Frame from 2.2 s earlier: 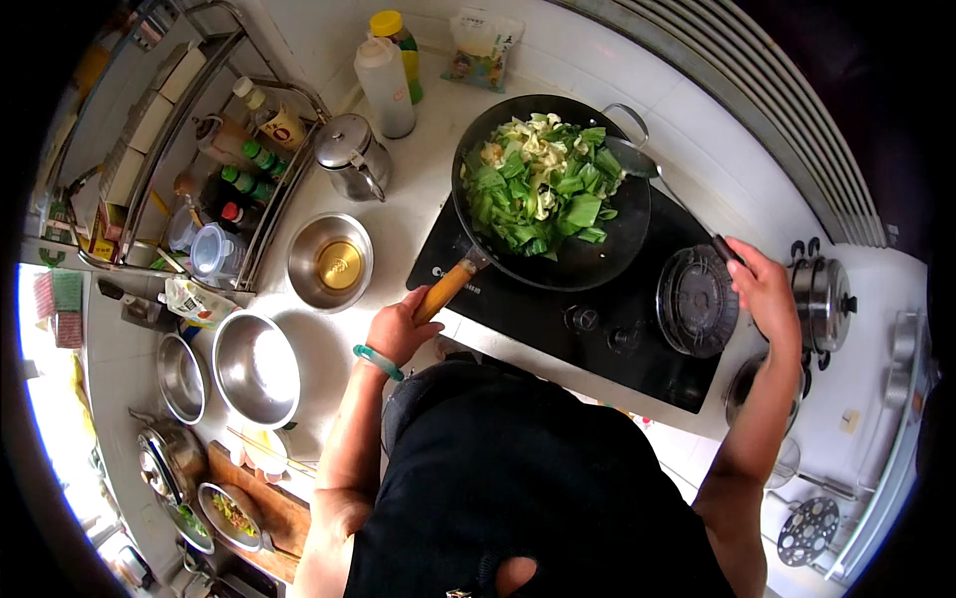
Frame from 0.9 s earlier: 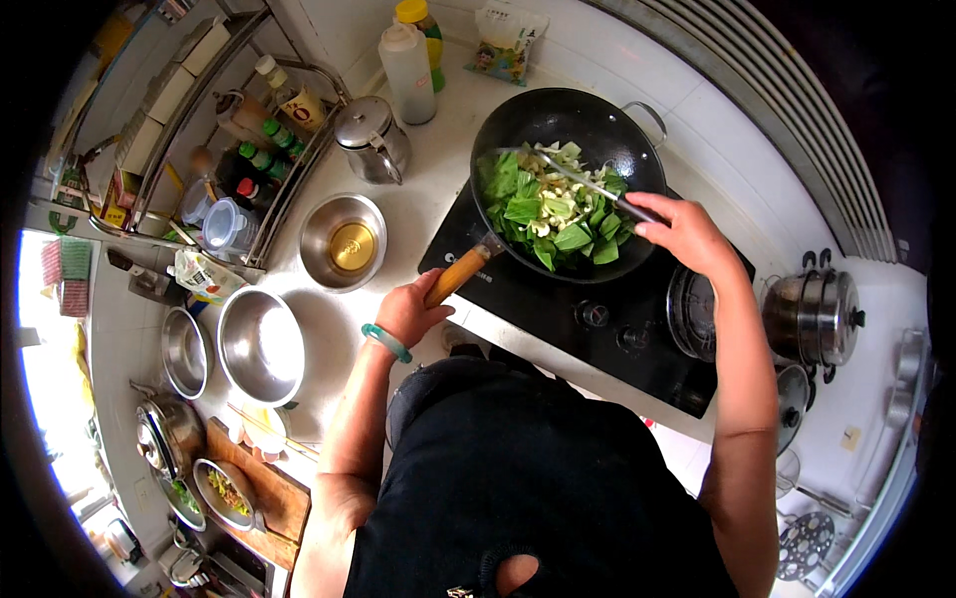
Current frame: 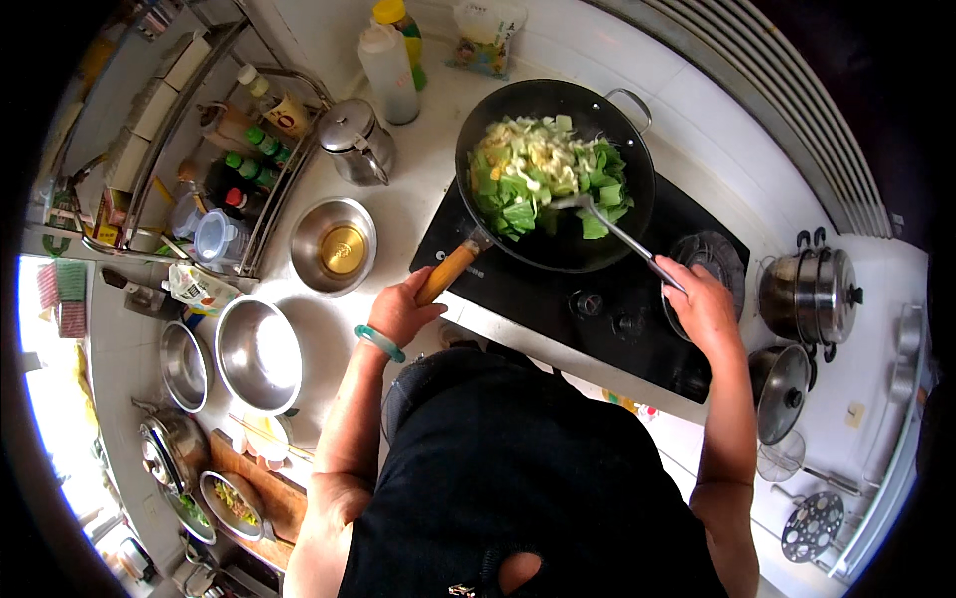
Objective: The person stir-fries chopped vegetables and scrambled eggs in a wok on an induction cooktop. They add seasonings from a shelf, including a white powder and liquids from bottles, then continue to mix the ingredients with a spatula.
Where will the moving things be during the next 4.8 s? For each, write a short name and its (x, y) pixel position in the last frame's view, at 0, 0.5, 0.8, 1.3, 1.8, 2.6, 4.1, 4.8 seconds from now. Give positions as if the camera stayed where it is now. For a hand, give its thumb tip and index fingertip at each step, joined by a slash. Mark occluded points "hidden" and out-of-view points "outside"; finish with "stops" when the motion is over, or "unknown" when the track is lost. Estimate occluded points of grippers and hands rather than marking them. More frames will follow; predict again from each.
long metal spatula with black handle: (618, 233) (656, 159) (651, 225) (662, 179) (608, 181) (576, 178) (603, 209) (576, 153)
right hand: (669, 290)/(664, 259) (707, 218)/(701, 198) (691, 277)/(685, 263) (708, 238)/(702, 222) (667, 213)/(653, 200) (653, 221)/(630, 186) (653, 276)/(646, 238) (635, 183)/(611, 161)

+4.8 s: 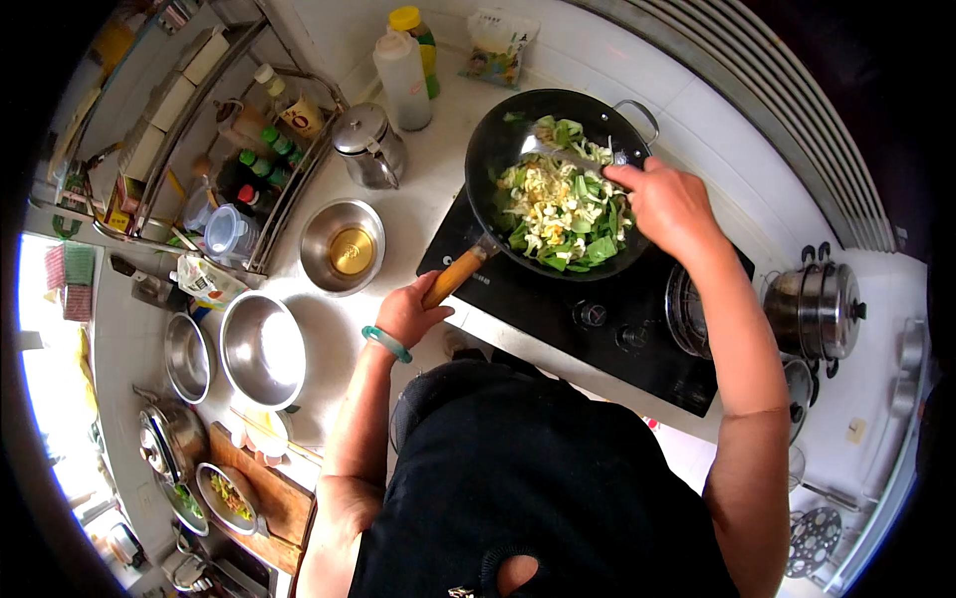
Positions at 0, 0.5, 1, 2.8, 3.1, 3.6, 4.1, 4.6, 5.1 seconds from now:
long metal spatula with black handle: (583, 163) (644, 232) (656, 278) (638, 220) (684, 203) (612, 192) (632, 139) (595, 209) (647, 287)
right hand: (639, 194)/(617, 172) (691, 302)/(692, 264) (718, 335)/(711, 298) (694, 276)/(689, 248) (741, 259)/(733, 241) (665, 224)/(654, 216) (684, 176)/(678, 165) (695, 257)/(673, 222) (717, 341)/(709, 304)

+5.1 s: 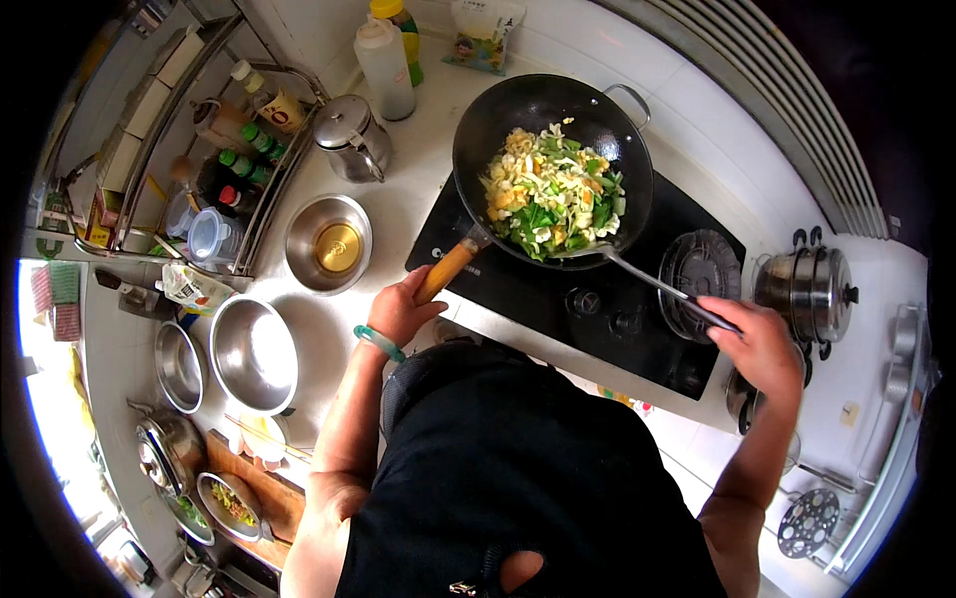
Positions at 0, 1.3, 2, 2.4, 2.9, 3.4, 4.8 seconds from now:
long metal spatula with black handle: (644, 277) (628, 207) (610, 220) (563, 191) (664, 268) (674, 233) (629, 192)
right hand: (714, 330)/(706, 293) (684, 279)/(680, 241) (666, 287)/(662, 251) (626, 257)/(619, 222) (736, 325)/(726, 290) (745, 296)/(737, 261) (707, 238)/(696, 212)

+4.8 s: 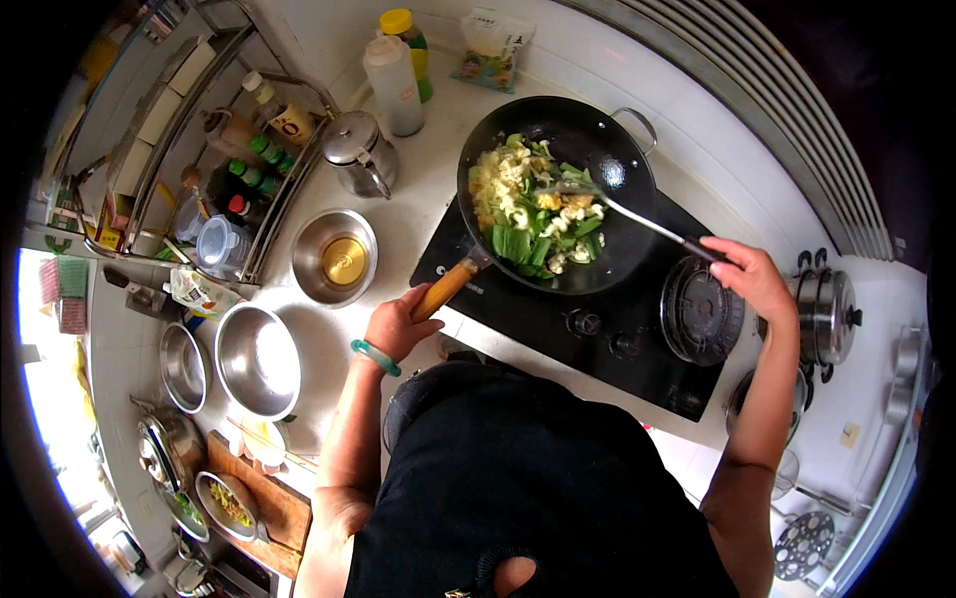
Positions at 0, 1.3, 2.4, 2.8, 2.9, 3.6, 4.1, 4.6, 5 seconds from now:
long metal spatula with black handle: (635, 217) (602, 250) (649, 296) (624, 256) (644, 253) (665, 289) (652, 252) (617, 223) (647, 180)
right hand: (711, 265)/(701, 238) (665, 321)/(661, 289) (719, 362)/(712, 326) (682, 321)/(677, 285) (711, 324)/(705, 285) (725, 357)/(721, 323) (712, 316)/(709, 287) (662, 252)/(648, 252) (700, 238)/(694, 219)

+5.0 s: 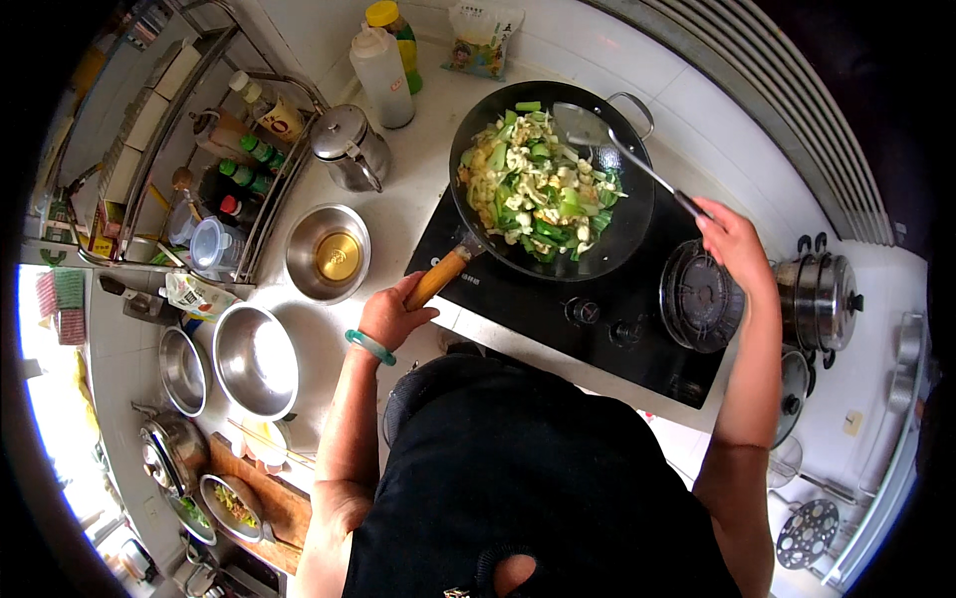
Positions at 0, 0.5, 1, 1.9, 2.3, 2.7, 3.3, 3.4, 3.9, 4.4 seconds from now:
long metal spatula with black handle: (639, 163) (564, 197) (660, 264) (642, 246) (633, 244) (621, 205) hidden hidden hidden hidden
translucent seasoning box lid: (169, 63) (169, 63) (169, 63) (169, 63) (169, 63) (169, 63) (175, 54) (183, 49) (175, 45) (170, 48)
left hand: (434, 314)/(421, 274) (434, 314)/(421, 274) (435, 315)/(421, 274) (439, 303)/(427, 271) (437, 302)/(419, 273) (296, 236)/(273, 218) (181, 72)/(162, 55) (187, 71)/(167, 51) (172, 48)/(163, 53) (166, 49)/(159, 57)
right hand: (696, 221)/(689, 202) (657, 245)/(638, 211) (736, 332)/(727, 294) (691, 328)/(693, 294) (687, 312)/(683, 278) (657, 285)/(661, 250) (304, 62)/(308, 56) (244, 45)/(250, 41) (201, 34)/(205, 30) (202, 39)/(201, 42)

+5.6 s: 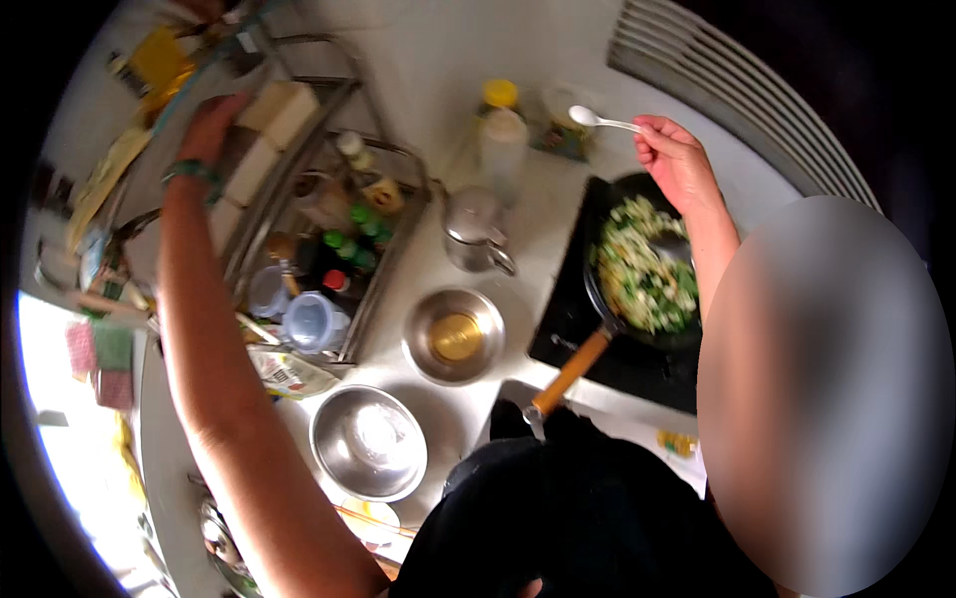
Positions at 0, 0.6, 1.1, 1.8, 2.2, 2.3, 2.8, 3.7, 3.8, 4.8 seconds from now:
long metal spatula with black handle: (693, 265) (693, 265) (693, 265) (693, 265) (693, 265) (693, 265) (693, 265) (693, 265) (693, 265) (680, 290)
small white seasoning spoon: (603, 121) (688, 250) (716, 286) (317, 68) (314, 90) (315, 93) (314, 92) (606, 87) (658, 123) (723, 267)
translucent seasoning box lid: (243, 99) (241, 86) (244, 83) (276, 78) (275, 73) (274, 74) (275, 72) (290, 96) stops
left hand: (240, 93)/(239, 98) (225, 91)/(223, 93) (222, 89)/(221, 93) (263, 81)/(252, 92) (267, 80)/(250, 91) (269, 80)/(250, 92) (263, 82)/(250, 93) (521, 232)/(527, 222) (648, 328)/(652, 325) (667, 364)/(675, 385)
right hand: (646, 127)/(635, 122) (713, 262)/(708, 258) (728, 296)/(726, 290) (342, 46)/(335, 40) (313, 83)/(304, 83) (310, 89)/(304, 91) (321, 79)/(318, 78) (657, 96)/(643, 87) (702, 133)/(691, 125) (746, 272)/(742, 266)

